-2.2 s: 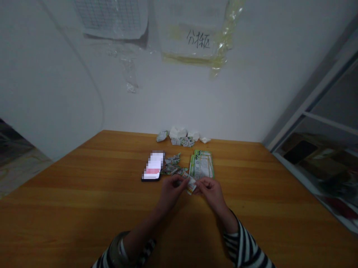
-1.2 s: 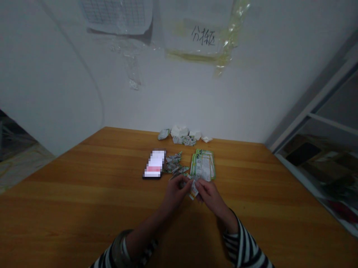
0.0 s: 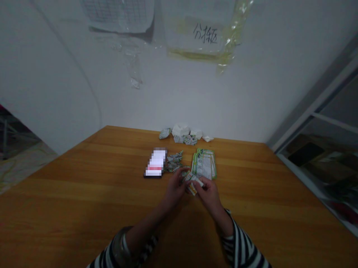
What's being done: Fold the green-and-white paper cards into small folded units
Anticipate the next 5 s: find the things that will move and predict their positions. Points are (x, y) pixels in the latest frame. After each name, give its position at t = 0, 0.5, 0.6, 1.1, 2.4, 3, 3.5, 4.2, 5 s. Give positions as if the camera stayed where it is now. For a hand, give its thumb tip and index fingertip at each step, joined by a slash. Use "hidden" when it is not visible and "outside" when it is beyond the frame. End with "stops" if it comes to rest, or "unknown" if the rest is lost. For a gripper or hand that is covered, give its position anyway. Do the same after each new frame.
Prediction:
green-and-white paper card: (192, 183) (188, 179) (189, 181) (191, 181) (198, 176) (202, 179) (195, 178) (194, 180) (190, 188)
left hand: (193, 181)/(189, 170) (189, 175)/(190, 181) (189, 179)/(189, 178) (191, 178)/(190, 180) (191, 177)/(190, 176) (196, 182)/(198, 186) (188, 178)/(188, 184) (193, 181)/(192, 179) (191, 175)/(197, 189)
right hand: (195, 181)/(196, 190) (189, 191)/(186, 185) (189, 194)/(186, 182) (194, 184)/(192, 184) (197, 179)/(202, 188) (199, 179)/(201, 171) (196, 181)/(197, 168) (199, 179)/(199, 183) (198, 188)/(190, 186)

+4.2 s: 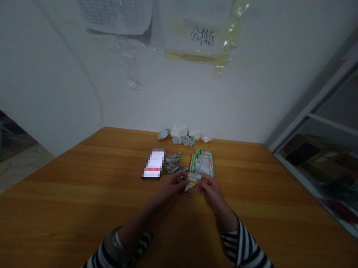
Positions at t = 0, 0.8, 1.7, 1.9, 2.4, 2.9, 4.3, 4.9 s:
green-and-white paper card: (192, 181) (188, 189) (191, 180) (190, 182) (191, 180) (192, 177) (193, 182) (195, 178)
left hand: (191, 182)/(190, 179) (189, 176)/(196, 190) (191, 180)/(189, 179) (191, 183)/(191, 180) (188, 183)/(193, 179) (190, 179)/(190, 179) (194, 180)/(199, 186) (195, 184)/(201, 179)
right hand: (198, 180)/(197, 183) (196, 189)/(189, 187) (195, 182)/(195, 176) (194, 182)/(194, 184) (193, 183)/(193, 182) (196, 180)/(197, 185) (195, 186)/(191, 180) (194, 183)/(195, 173)

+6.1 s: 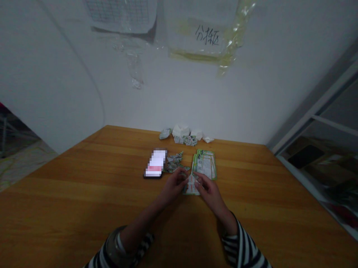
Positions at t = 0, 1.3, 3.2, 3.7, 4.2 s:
right hand: (196, 183)/(193, 174) (196, 185)/(194, 174) (200, 181)/(196, 174) (195, 185)/(193, 176) (197, 186)/(192, 187)

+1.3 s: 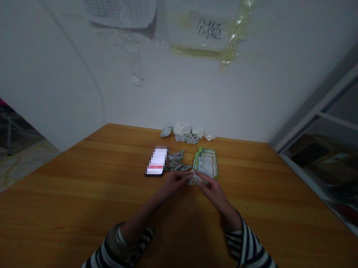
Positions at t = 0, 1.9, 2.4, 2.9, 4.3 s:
right hand: (197, 183)/(195, 172) (201, 179)/(197, 172) (196, 183)/(194, 174) (198, 184)/(193, 185) (197, 183)/(195, 175)

